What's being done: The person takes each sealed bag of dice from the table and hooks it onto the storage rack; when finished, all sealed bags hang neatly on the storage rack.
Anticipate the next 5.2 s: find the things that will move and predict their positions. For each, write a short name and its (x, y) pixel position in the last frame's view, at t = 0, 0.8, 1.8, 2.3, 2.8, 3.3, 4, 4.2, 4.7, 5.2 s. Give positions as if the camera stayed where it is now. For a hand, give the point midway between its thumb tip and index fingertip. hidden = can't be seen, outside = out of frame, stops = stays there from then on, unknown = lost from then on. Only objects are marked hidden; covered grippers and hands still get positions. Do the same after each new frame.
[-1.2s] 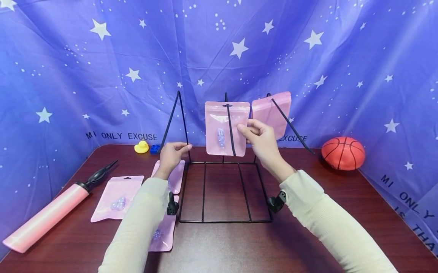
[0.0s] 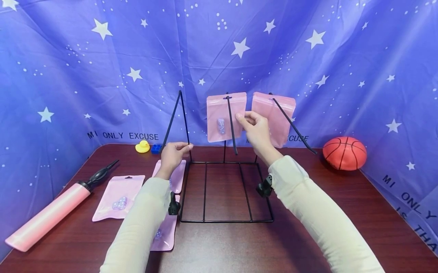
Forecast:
right hand: (240, 115) (246, 126) (269, 160) (276, 161) (270, 158) (263, 153) (259, 152) stops

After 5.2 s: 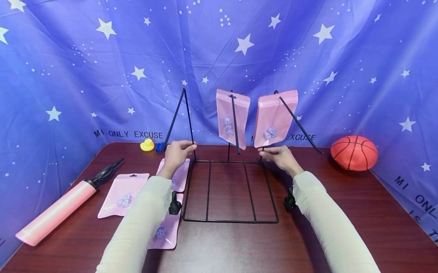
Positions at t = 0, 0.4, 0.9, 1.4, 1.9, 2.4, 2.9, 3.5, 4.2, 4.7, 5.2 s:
pink sealed bag of dice: (124, 196) (124, 196) (124, 196) (124, 196) (124, 196) (121, 195) (123, 195) (118, 190) (107, 180) (114, 168) (172, 190)
left hand: (197, 144) (191, 144) (174, 150) (139, 159) (120, 176) (120, 182) (122, 184) (115, 176) (107, 168) (120, 162) (177, 182)

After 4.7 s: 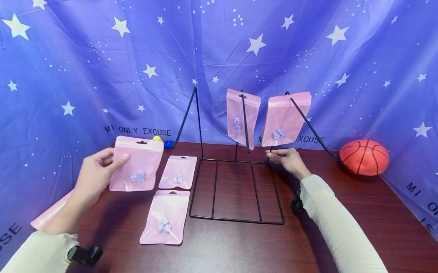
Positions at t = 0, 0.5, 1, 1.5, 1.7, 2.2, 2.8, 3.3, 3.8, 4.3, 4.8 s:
pink sealed bag of dice: (136, 164) (193, 187) (236, 187) (246, 175) (246, 169) (242, 149) (240, 135) (240, 128) (241, 121) (241, 120) (240, 117)
left hand: (131, 158) (187, 180) (225, 180) (236, 165) (237, 160) (233, 140) (233, 125) (233, 119) (232, 115) (233, 112) (230, 109)
right hand: (271, 153) (272, 153) (271, 154) (279, 159) (278, 157) (272, 154) stops

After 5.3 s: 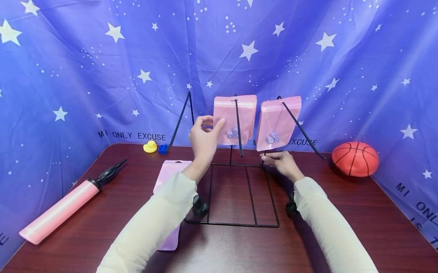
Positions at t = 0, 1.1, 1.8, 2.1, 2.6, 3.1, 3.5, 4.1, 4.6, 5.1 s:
pink sealed bag of dice: (170, 240) (170, 240) (170, 240) (160, 222) (160, 223) (161, 224) (163, 224) (167, 186) (173, 175) (171, 166)
left hand: (222, 119) (171, 157) (158, 192) (159, 201) (157, 205) (157, 206) (162, 205) (158, 175) (159, 164) (162, 152)

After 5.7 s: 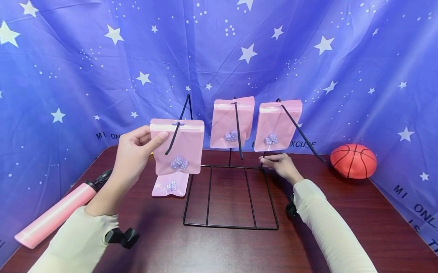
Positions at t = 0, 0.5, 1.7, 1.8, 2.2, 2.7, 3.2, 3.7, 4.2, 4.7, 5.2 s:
pink sealed bag of dice: (177, 146) (184, 130) (189, 118) stops
left hand: (170, 133) (177, 116) (181, 103) (182, 102) (182, 102) (173, 107) (153, 129) (163, 160) (167, 170) (169, 173) (165, 169)

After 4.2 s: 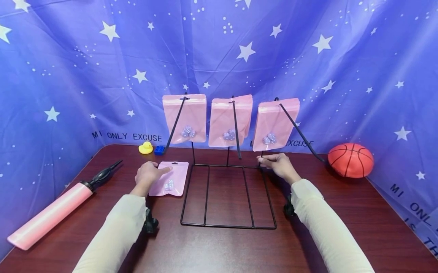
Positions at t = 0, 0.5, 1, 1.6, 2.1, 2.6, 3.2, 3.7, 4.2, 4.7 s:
pink sealed bag of dice: (169, 179) (170, 179) (169, 178) (164, 177) (152, 176) (165, 181) (164, 176) (167, 175) (173, 168) (176, 157)
left hand: (164, 169) (167, 173) (162, 168) (159, 167) (152, 165) (162, 171) (155, 168) (157, 164) (164, 159) (166, 149)

